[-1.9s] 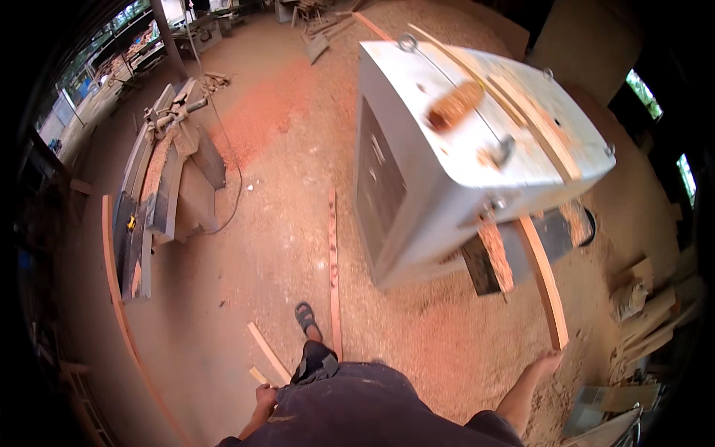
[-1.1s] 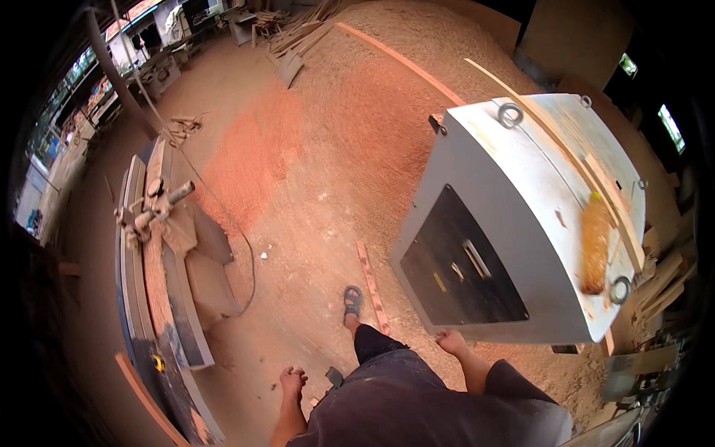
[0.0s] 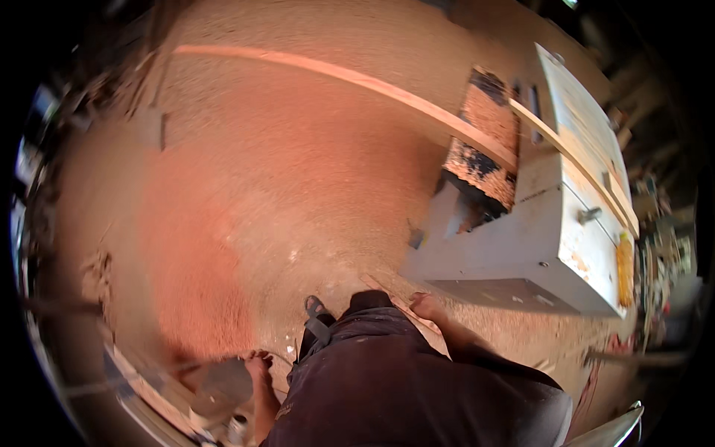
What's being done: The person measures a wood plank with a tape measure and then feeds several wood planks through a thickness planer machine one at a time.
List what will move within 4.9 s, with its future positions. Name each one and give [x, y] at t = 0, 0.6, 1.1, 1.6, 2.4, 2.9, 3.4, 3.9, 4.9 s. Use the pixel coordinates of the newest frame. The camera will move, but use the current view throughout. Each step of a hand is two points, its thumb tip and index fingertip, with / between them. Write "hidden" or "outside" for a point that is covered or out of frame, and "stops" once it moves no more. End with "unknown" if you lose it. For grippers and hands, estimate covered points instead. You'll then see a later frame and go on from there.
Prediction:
long reddish wood plank: [391, 92] [391, 92] [352, 83] [324, 80] [324, 80] [322, 78] [313, 75] [311, 80] [312, 107]
left hand: [260, 352]/[257, 348] [240, 172]/[246, 174] [276, 64]/[287, 72] [277, 62]/[284, 66] [263, 60]/[273, 63] [269, 57]/[281, 60] [255, 58]/[266, 60] [248, 61]/[256, 64] [206, 87]/[214, 86]
right hand: [411, 306]/[411, 300] [373, 316]/[374, 315] [322, 319]/[327, 318] [200, 300]/[201, 301] [235, 302]/[244, 307] [240, 316]/[248, 321] [255, 320]/[264, 323] [274, 309]/[284, 312] [406, 137]/[429, 158]

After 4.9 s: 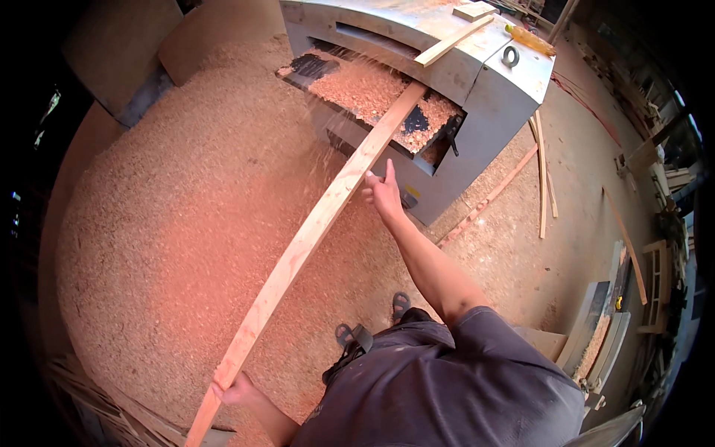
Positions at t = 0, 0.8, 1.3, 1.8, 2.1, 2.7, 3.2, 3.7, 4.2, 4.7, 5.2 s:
long reddish wood plank: [289, 266] [246, 247] [254, 275] [365, 228] [465, 269] [501, 260] [538, 226] [577, 235] [599, 260] [606, 243] [613, 228]
right hand: [368, 176]/[389, 163] [268, 192]/[299, 171] [223, 291]/[225, 264] [518, 238]/[494, 206] [618, 297]/[615, 281] [627, 359]/[631, 348] [596, 417]/[599, 409] [643, 336]/[640, 343] [651, 248]/[653, 259] [654, 221]/[659, 222] [660, 220]/[668, 220]

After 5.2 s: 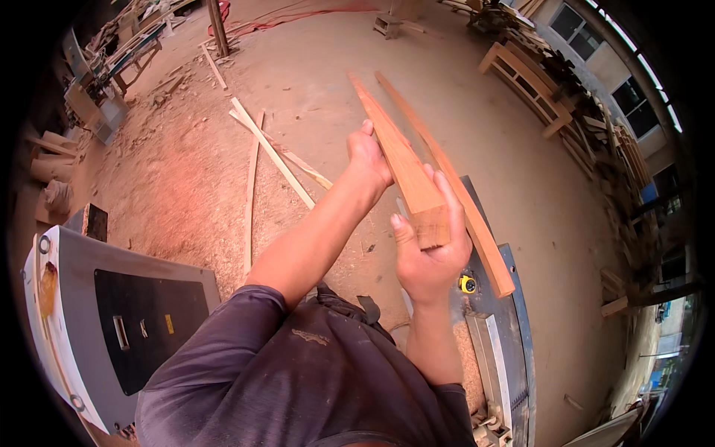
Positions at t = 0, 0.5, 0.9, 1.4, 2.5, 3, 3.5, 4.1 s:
long reddish wood plank: [393, 145] [428, 144] [422, 136] [439, 177] [406, 148] [342, 78] stops
left hand: [369, 124]/[392, 134] [404, 123]/[424, 123] [399, 110]/[411, 112] [420, 172]/[432, 172] [296, 221]/[294, 221] [251, 242]/[247, 244] [237, 218]/[235, 222] [253, 205]/[246, 217]
right hand: [399, 216]/[438, 175] [439, 208]/[507, 183] [424, 207]/[480, 186] [458, 262]/[497, 246] [474, 279]/[489, 248] [356, 185]/[353, 169] [290, 156]/[291, 152] [257, 176]/[258, 178]

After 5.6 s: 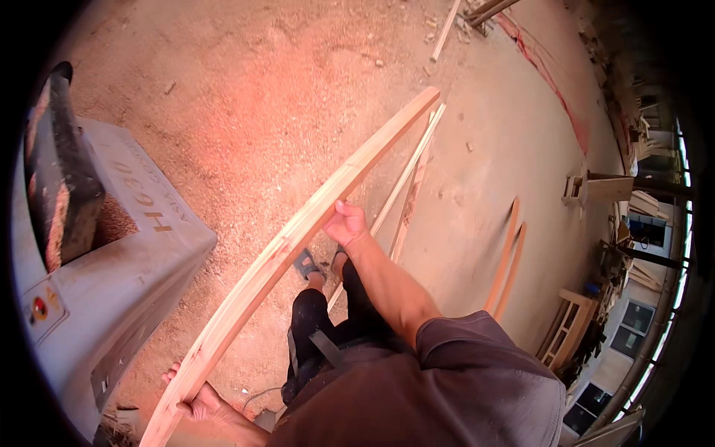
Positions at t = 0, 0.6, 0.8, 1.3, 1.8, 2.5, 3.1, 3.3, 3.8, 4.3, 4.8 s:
long wood plank with dark marks: [279, 255] [257, 196] [247, 136] [239, 23] [170, 17] [210, 25] [179, 37] [175, 38] [155, 41] [151, 43] [166, 26]
right hand: [341, 198]/[325, 185] [394, 82]/[364, 59] [398, 49]/[372, 36] outside outside outside outside outside outside outside outside

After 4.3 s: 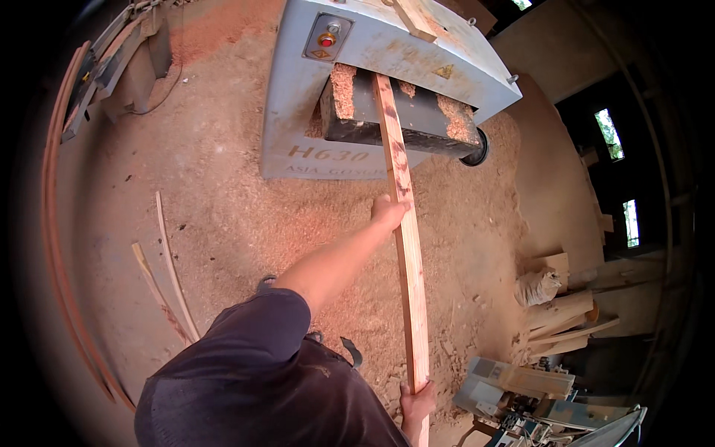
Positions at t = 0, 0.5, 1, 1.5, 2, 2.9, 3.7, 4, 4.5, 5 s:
long wood plank with dark marks: [408, 235] [406, 244] [404, 248] [405, 240] [404, 261] [387, 272] [404, 253] [408, 222] [415, 202] [446, 177]
left hand: [409, 205]/[403, 207] [423, 252]/[417, 250] [426, 264]/[421, 262] [430, 272]/[425, 268] [391, 279]/[392, 278] [226, 289]/[223, 286] [258, 283]/[253, 270] [233, 304]/[226, 293] [231, 311]/[225, 305] [216, 307]/[210, 302]
right hand: [404, 387]/[427, 383] [412, 363]/[432, 363] [418, 341]/[437, 342] [418, 324]/[437, 325] [418, 304]/[438, 304] [422, 308]/[440, 294] [423, 371]/[448, 357] [433, 362]/[452, 349] [433, 343]/[450, 332] [443, 324]/[459, 316]

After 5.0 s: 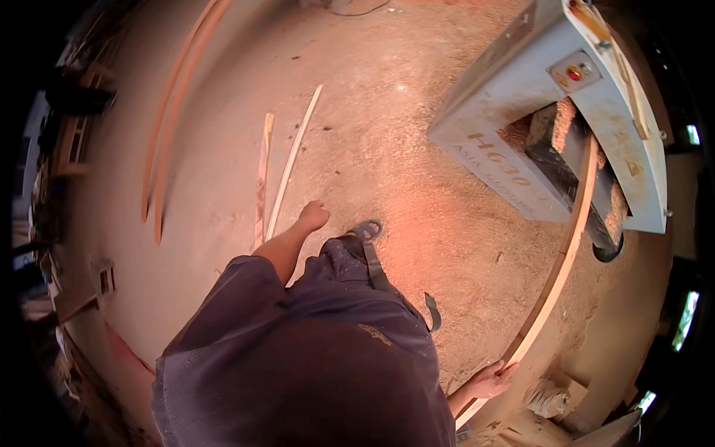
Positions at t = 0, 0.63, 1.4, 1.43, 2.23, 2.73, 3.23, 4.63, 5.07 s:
long wood plank with dark marks: [572, 246] [580, 229] [562, 246] [561, 247] [567, 232] stops
left hand: [326, 214]/[322, 206] [279, 304]/[273, 296] [246, 262]/[243, 253] [244, 260]/[241, 251] [261, 216]/[261, 213] [275, 160]/[273, 159] [296, 91]/[293, 95] outside outside
right hand: [503, 363]/[517, 366] [524, 340]/[540, 337] [504, 355]/[529, 350] [502, 356]/[527, 351] [399, 297]/[407, 289] [418, 151]/[421, 147] [448, 136]/[450, 140] [462, 48]/[462, 52] [455, 32]/[455, 42]

